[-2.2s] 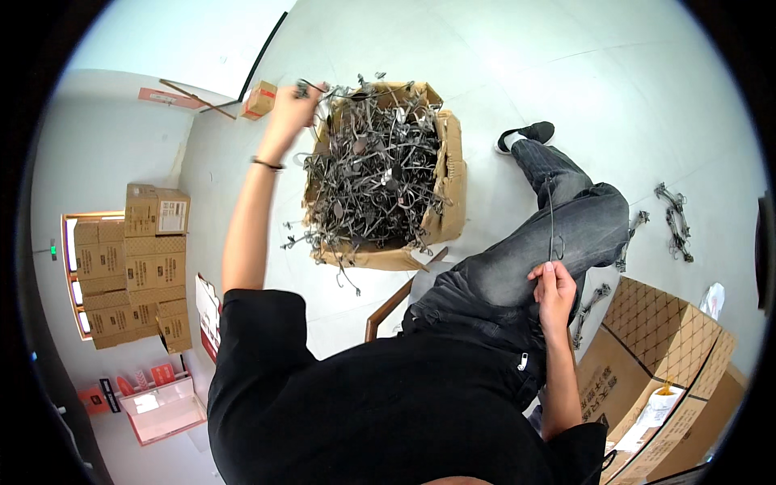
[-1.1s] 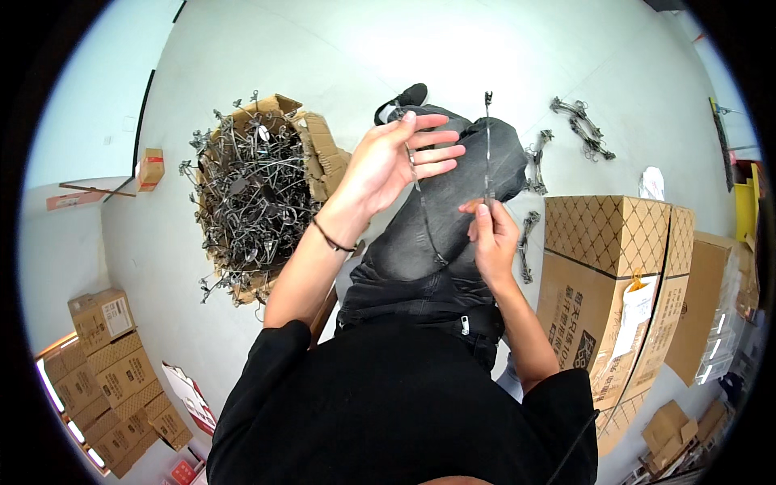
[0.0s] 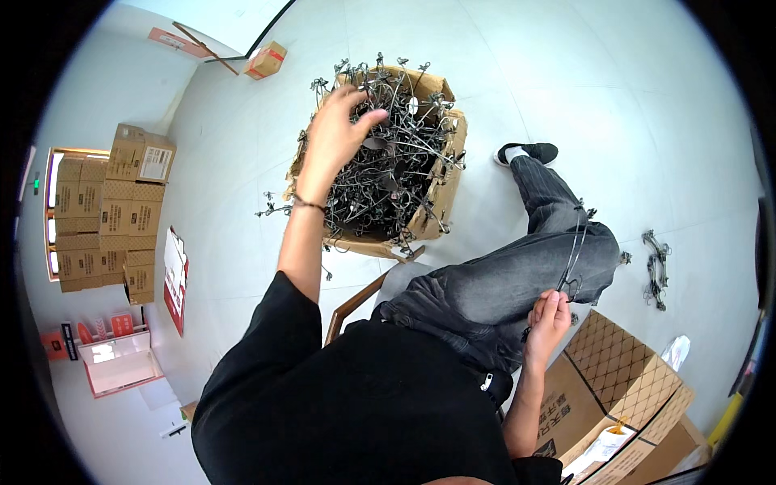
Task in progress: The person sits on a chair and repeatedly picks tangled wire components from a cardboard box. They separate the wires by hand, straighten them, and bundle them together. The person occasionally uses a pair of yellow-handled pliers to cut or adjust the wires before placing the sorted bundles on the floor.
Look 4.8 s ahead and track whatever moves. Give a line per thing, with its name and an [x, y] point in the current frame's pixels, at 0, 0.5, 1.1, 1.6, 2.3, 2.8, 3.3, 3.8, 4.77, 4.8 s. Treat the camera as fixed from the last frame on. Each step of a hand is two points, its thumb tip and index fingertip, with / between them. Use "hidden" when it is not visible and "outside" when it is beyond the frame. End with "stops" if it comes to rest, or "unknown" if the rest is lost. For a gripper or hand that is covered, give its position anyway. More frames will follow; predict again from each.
bundle of metal wire clip hangers: [570, 267] [573, 271] [573, 270] [569, 269] [564, 267] [560, 275] [563, 279] [547, 277] [561, 274] [562, 275]
metal wire clip hanger: hidden [356, 148] [330, 141] [270, 127] [330, 127] [334, 185] [540, 289] hidden hidden hidden
metal wire clip hanger: hidden hidden hidden hidden hidden hidden hidden hidden [389, 132] [414, 133]
left hand: [382, 110]/[366, 100] [347, 121]/[340, 118] [331, 139]/[338, 111] [305, 134]/[308, 109] [342, 140]/[350, 73] [329, 191]/[352, 168] [536, 318]/[555, 314] [535, 272]/[551, 260] [385, 124]/[375, 125] [404, 126]/[397, 118]

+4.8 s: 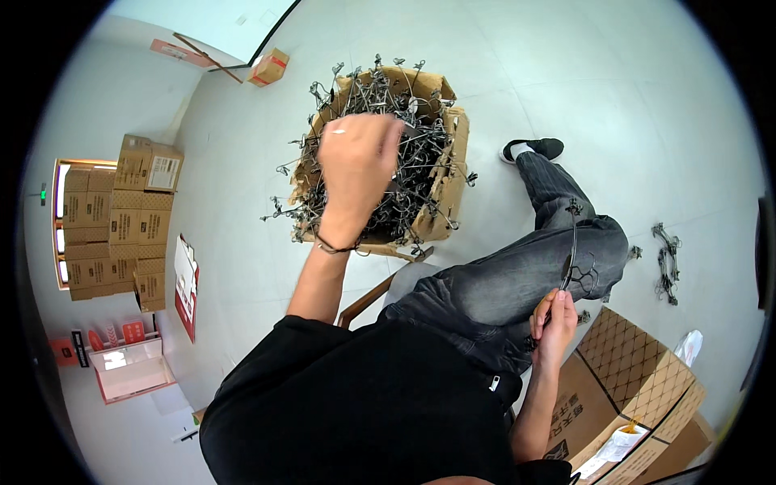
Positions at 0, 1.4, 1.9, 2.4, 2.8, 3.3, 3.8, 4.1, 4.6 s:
metal wire clip hanger: [407, 131] [581, 278] hidden hidden hidden hidden hidden hidden hidden
metal wire clip hanger: hidden hidden hidden [389, 146] [379, 172] [384, 184] [363, 200] [312, 204] [334, 178]
left hand: [398, 124]/[390, 117] [556, 298]/[563, 295] [425, 144]/[404, 153] [396, 153]/[381, 163] [373, 130]/[374, 149] [373, 153]/[375, 170] [338, 195]/[354, 205] [280, 178]/[300, 193] [287, 142]/[302, 156]

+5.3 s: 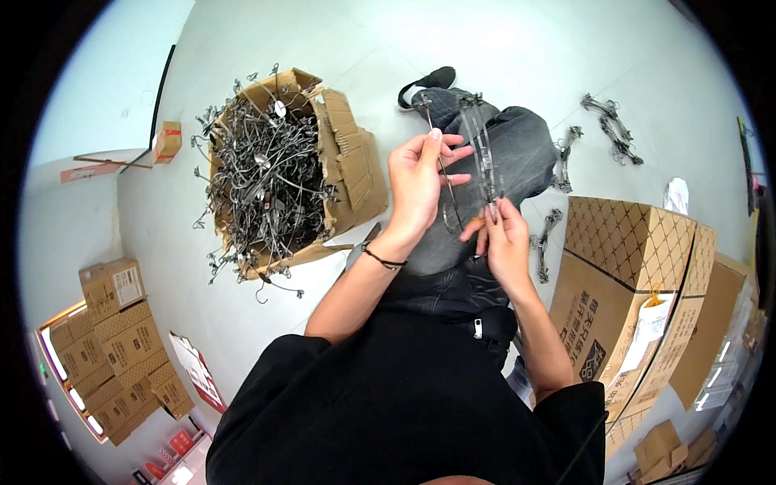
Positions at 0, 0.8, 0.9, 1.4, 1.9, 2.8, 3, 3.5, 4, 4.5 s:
bundle of metal wire clip hangers: [490, 176] [445, 177] [443, 177] [483, 188] [506, 183] [507, 183] [506, 183] [503, 182] [495, 182] [492, 184]
dark metal clip hanger with oval plate: hidden hidden hidden hidden [250, 206] [197, 202] [219, 194] [202, 202] [228, 200] [226, 194]
left hand: [434, 130]/[449, 152] [431, 110]/[441, 126] [427, 107]/[437, 121] [460, 141]/[468, 149] [235, 219]/[248, 224] [109, 165]/[132, 184] [138, 168]/[161, 180] [101, 235]/[130, 234] [156, 237]/[181, 234] [135, 263]/[162, 254]
right hand: [491, 205]/[479, 216] [506, 195]/[496, 192] [511, 194]/[499, 187] [472, 223]/[478, 241] [494, 205]/[493, 228] [494, 206]/[495, 228] unknown

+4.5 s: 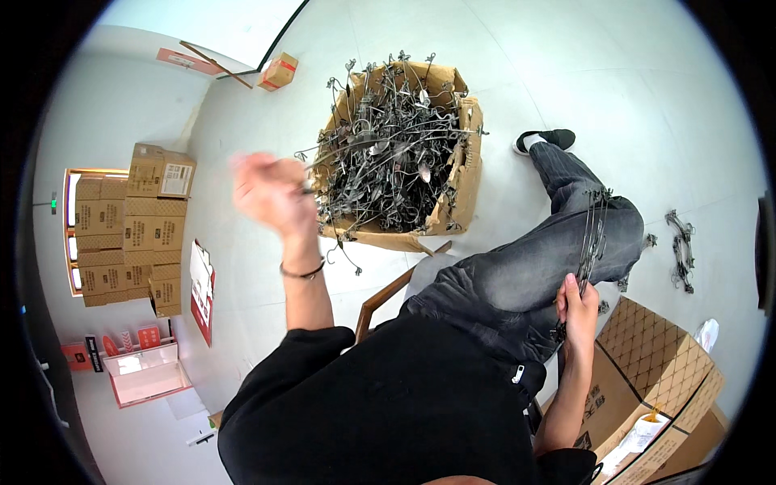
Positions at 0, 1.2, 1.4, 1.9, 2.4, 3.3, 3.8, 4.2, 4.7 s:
bundle of metal wire clip hangers: [588, 257] [581, 267] [574, 273] [577, 262] [570, 250] [586, 255] [595, 257] stops
dark metal clip hanger with oval plate: [376, 145] [525, 283] [569, 271] [569, 253] hidden hidden hidden hidden hidden
dark metal clip hanger with oval plate: hidden hidden hidden hidden hidden [393, 136] [378, 133] [383, 143] [322, 142]
left hand: [239, 156]/[275, 164] [448, 132]/[453, 169] [560, 143]/[559, 170] [542, 125]/[550, 138] [587, 203]/[593, 234] [391, 136]/[391, 134] [381, 123]/[381, 131] [385, 137]/[384, 143] [282, 132]/[307, 143]
right hand: [571, 274]/[563, 293] [570, 279]/[560, 300] [567, 288]/[550, 306] [567, 283]/[553, 306] [550, 287]/[547, 299] unknown

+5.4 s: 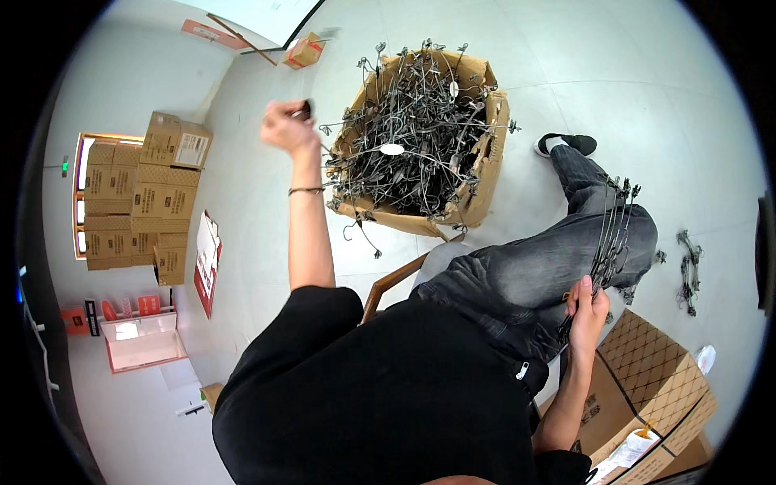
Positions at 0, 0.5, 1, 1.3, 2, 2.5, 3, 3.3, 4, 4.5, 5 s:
dark metal clip hanger with oval plate: [304, 110] [313, 90] [372, 65] hidden hidden hidden hidden hidden hidden hidden hidden
metal wire clip hanger: hidden hidden hidden hidden [330, 111] [407, 132] [281, 106] [302, 135] [534, 210] [595, 247] hidden
left hand: [272, 104]/[289, 111] [284, 82]/[298, 91] [378, 52]/[368, 55] [393, 132]/[400, 120] [323, 102]/[336, 101] [404, 115]/[411, 122] [267, 90]/[278, 91] [286, 107]/[294, 123] [539, 173]/[544, 222] [598, 226]/[615, 224] [369, 113]/[365, 110]
right hand: [588, 275]/[575, 298] [584, 275]/[573, 299] [583, 276]/[573, 301] [586, 277]/[575, 301] [583, 276]/[572, 300] [584, 275]/[573, 300] [585, 276]/[574, 299] [585, 277]/[574, 301] [578, 280]/[568, 298] [567, 285]/[562, 293] [586, 282]/[575, 298]

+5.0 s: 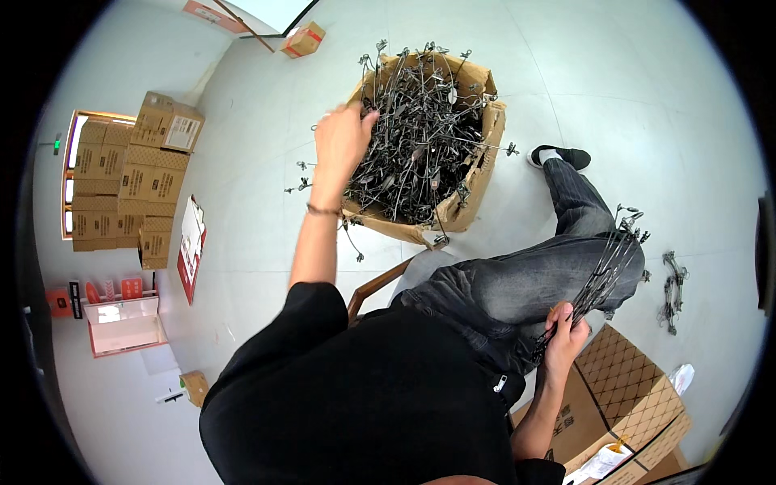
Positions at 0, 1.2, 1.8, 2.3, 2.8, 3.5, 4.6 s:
bundle of metal wire clip hangers: [594, 289] [589, 285] [588, 284] [584, 282] [577, 284] [576, 284] [570, 286]
metal wire clip hanger: hidden hidden hidden [424, 154] [416, 152] [396, 165] [324, 176]
left hand: [362, 117]/[358, 113] [436, 126]/[436, 119] [410, 160]/[405, 155] [443, 188]/[425, 195] [411, 189]/[417, 197] [385, 204]/[394, 217] [313, 201]/[318, 214]
right hand: [568, 304]/[555, 318] [562, 301]/[549, 314] [562, 299]/[547, 317] [555, 301]/[543, 315] [554, 300]/[541, 313] [552, 300]/[539, 315] [547, 301]/[535, 313]

